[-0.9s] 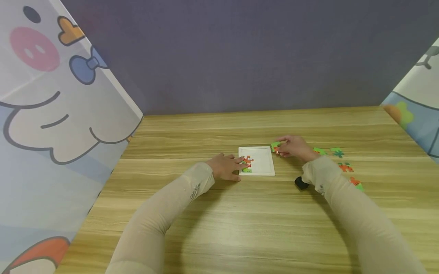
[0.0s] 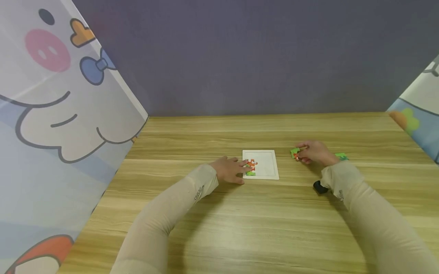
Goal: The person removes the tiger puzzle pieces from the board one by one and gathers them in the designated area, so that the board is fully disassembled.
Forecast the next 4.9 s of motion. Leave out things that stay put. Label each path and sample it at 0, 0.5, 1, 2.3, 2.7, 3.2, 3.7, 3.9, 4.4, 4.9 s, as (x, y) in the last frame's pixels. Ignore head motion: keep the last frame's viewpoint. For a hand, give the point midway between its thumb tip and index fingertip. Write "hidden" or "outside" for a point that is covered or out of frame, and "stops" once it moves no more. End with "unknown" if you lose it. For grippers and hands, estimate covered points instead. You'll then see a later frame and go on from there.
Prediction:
right hand: (300, 152) (302, 154) (298, 151) (259, 158) (257, 163) (255, 166) (255, 167) (255, 167) (255, 164) (258, 162)

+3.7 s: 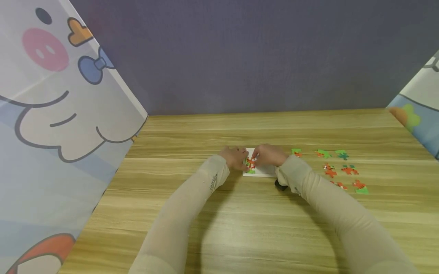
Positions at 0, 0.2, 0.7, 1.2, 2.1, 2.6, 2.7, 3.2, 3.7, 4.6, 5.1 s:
mostly orange puzzle piece: (251, 162) (251, 162) (251, 161) (251, 159) (271, 155) (286, 156) (288, 156) (298, 158) (302, 162) (303, 166) (303, 166)
right hand: (255, 164) (255, 164) (254, 161) (257, 159) (276, 156) (291, 154) (293, 154) (304, 158) (309, 161) (308, 165) (309, 165)

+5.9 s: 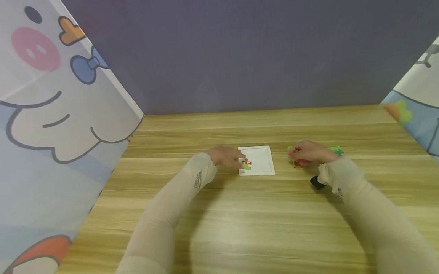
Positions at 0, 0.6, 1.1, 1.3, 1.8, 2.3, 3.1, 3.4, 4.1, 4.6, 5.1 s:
green, orange and white puzzle piece: (246, 164) (246, 164) (246, 164) (246, 164) (247, 165) (247, 166) (247, 167) (247, 167) (257, 166) (274, 167) (293, 173)
right hand: (291, 159) (270, 159) (257, 162) (253, 163) (251, 167) (250, 167) (249, 167) (249, 165) (258, 162) (276, 163) (295, 169)

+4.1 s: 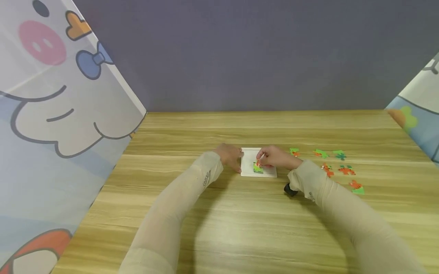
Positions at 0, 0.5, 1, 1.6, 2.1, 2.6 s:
green, orange and white puzzle piece: (259, 167) (276, 169) (294, 176) (307, 182) stops
right hand: (260, 163) (277, 165) (297, 171) (310, 178) (314, 181) (313, 182)

